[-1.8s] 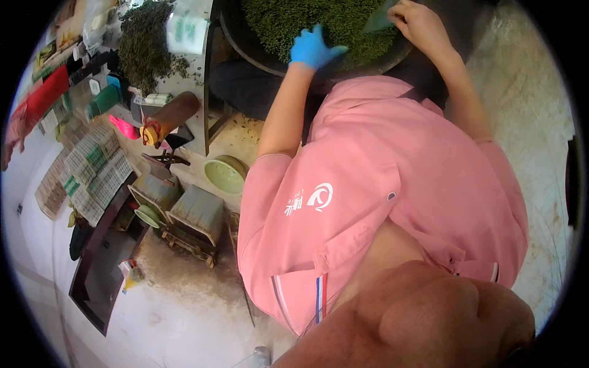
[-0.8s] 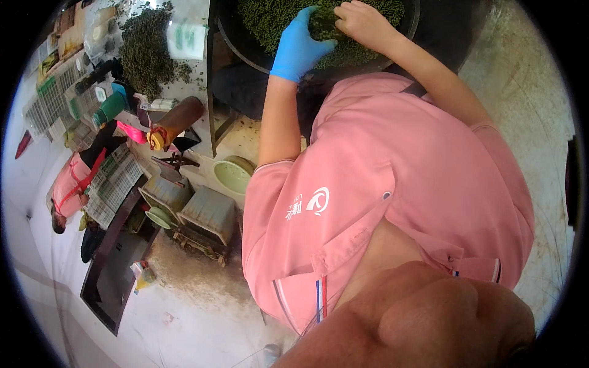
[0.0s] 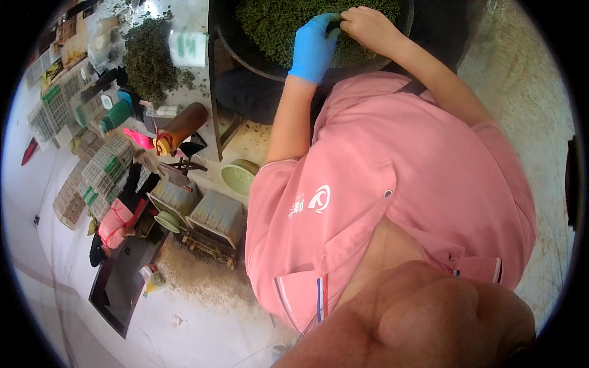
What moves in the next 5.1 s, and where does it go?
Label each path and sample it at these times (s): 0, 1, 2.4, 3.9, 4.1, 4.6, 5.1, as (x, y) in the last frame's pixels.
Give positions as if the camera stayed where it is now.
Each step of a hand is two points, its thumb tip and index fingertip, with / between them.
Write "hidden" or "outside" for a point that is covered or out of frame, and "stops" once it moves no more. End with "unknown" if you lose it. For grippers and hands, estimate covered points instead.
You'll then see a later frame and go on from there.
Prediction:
small clear plastic bag: hidden hidden (234, 10) (371, 11) (369, 11) (369, 16) (328, 18)
handful of green peppercorns: hidden hidden hidden hidden hidden (344, 39) (299, 30)
left hand: (341, 36)/(336, 17) (332, 29)/(320, 17) (245, 33)/(242, 25) (331, 55)/(309, 37) (352, 68)/(336, 42) (366, 65)/(351, 37) (314, 40)/(308, 23)
right hand: (349, 31)/(349, 29) (351, 33)/(351, 32) (337, 13)/outside (386, 11)/(385, 7) (386, 13)/(390, 11) (387, 14)/(389, 11) (340, 27)/(346, 25)

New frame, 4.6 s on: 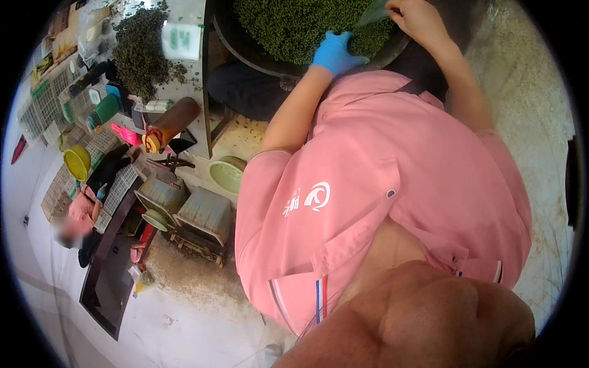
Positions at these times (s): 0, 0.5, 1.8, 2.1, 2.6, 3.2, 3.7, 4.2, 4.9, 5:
small clear plastic bag: (373, 14) (330, 13) (328, 21) (327, 16) (328, 17) outside hidden hidden hidden hidden
small clear plastic bag: hidden hidden hidden hidden hidden hidden (187, 38) (327, 32) (329, 42) (331, 46)
handful of green peppercorns: (342, 35) (301, 24) hidden hidden hidden hidden hidden hidden hidden hidden
left hand: (363, 63)/(349, 33) (316, 35)/(310, 17) (327, 24)/(320, 18) (321, 20)/(310, 11) (329, 21)/(312, 8) outside (219, 35)/(192, 36) (300, 33)/(297, 28) (306, 42)/(302, 35) (316, 48)/(315, 44)
right hand: (391, 13)/(393, 10) (341, 23)/(347, 21) (343, 28)/(343, 27) (346, 27)/(347, 27) (346, 29)/(346, 29) (337, 18)/(323, 1) (341, 23)/(332, 14) (348, 19)/(343, 8) (353, 39)/(352, 34) (355, 45)/(348, 36)

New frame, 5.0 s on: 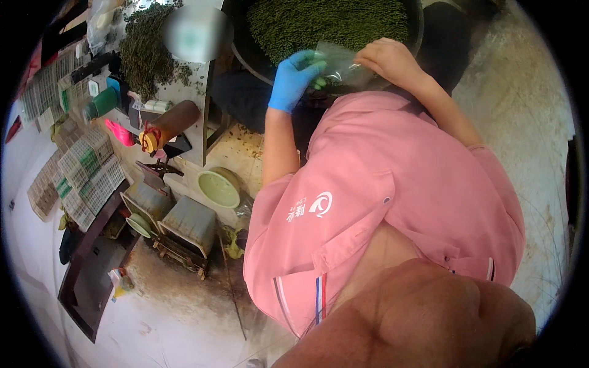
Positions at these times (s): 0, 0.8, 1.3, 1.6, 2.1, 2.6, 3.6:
small clear plastic bag: (338, 64) (402, 19) (391, 24) (370, 35) (335, 41) (339, 48) (344, 56)
handful of green peppercorns: hidden hidden (357, 48) (322, 47) (326, 41) hidden hidden
left hand: (323, 65)/(323, 61) (365, 72)/(364, 48) (367, 74)/(369, 53) (331, 58)/(332, 46) (334, 52)/(330, 26) (337, 53)/(335, 39) (340, 59)/(339, 49)
right hand: (361, 65)/(355, 56) (421, 19)/(424, 16) (414, 25)/(416, 19) (376, 42)/(383, 39) (347, 43)/(348, 41) (352, 55)/(352, 53) (356, 57)/(359, 55)

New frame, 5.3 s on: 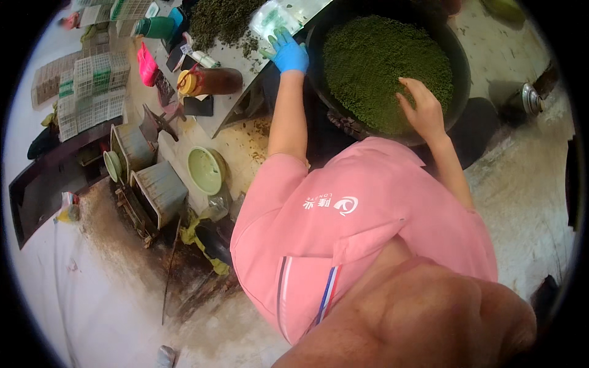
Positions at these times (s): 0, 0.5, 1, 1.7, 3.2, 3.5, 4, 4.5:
small clear plastic bag: (273, 23) (390, 95) (394, 109) (430, 95) (399, 91) (418, 91) (406, 89) (388, 77)
left hand: (300, 42)/(281, 27) (375, 91)/(376, 86) (380, 111)/(383, 105) (385, 126)/(385, 99) (392, 93)/(393, 79) (390, 126)/(388, 107) (404, 100)/(404, 87) (383, 70)/(381, 66)
right hand: (401, 95)/(403, 79) (409, 104)/(409, 97) (404, 119)/(399, 101) (443, 103)/(446, 102) (405, 104)/(407, 104) (422, 98)/(423, 98) (412, 100)/(412, 100) (408, 97)/(407, 81)

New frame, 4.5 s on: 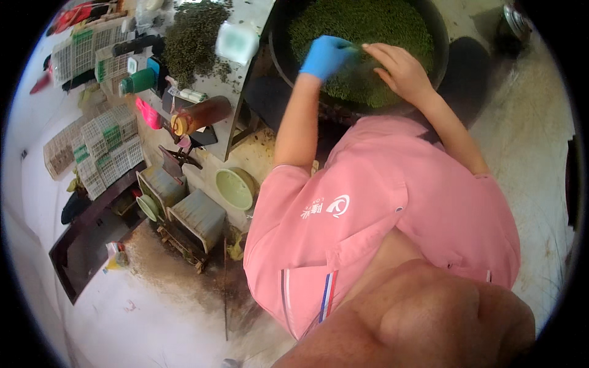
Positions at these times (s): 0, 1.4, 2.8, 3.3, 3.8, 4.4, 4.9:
small clear plastic bag: hidden (359, 48) (379, 56) (396, 57) (412, 58) (367, 59) (372, 64)
left hand: (349, 48)/(346, 45) (335, 58)/(337, 53) (378, 62)/(378, 49) (396, 103)/(391, 76) (378, 103)/(381, 90) (364, 67)/(360, 52) (373, 75)/(370, 51)
right hand: (380, 67)/(371, 52) (389, 50)/(385, 36) (402, 52)/(403, 54) (433, 52)/(435, 50) (423, 59)/(425, 57) (377, 70)/(376, 65) (382, 75)/(380, 72)

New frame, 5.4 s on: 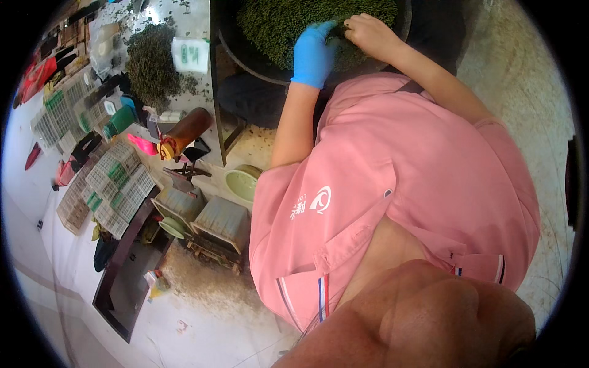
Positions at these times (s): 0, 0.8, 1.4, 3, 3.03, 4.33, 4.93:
small clear plastic bag: hidden hidden hidden (191, 52) (190, 51) (338, 54) hidden
left hand: (335, 40)/(331, 26) (341, 31)/(341, 18) (334, 36)/(323, 30) (238, 31)/(210, 33) (229, 32)/(200, 36) (328, 62)/(328, 54) outside
right hand: (352, 38)/(351, 36) (359, 41)/(356, 38) (352, 44)/(350, 41) (337, 12)/outside (337, 12)/outside (348, 53)/(328, 43) outside

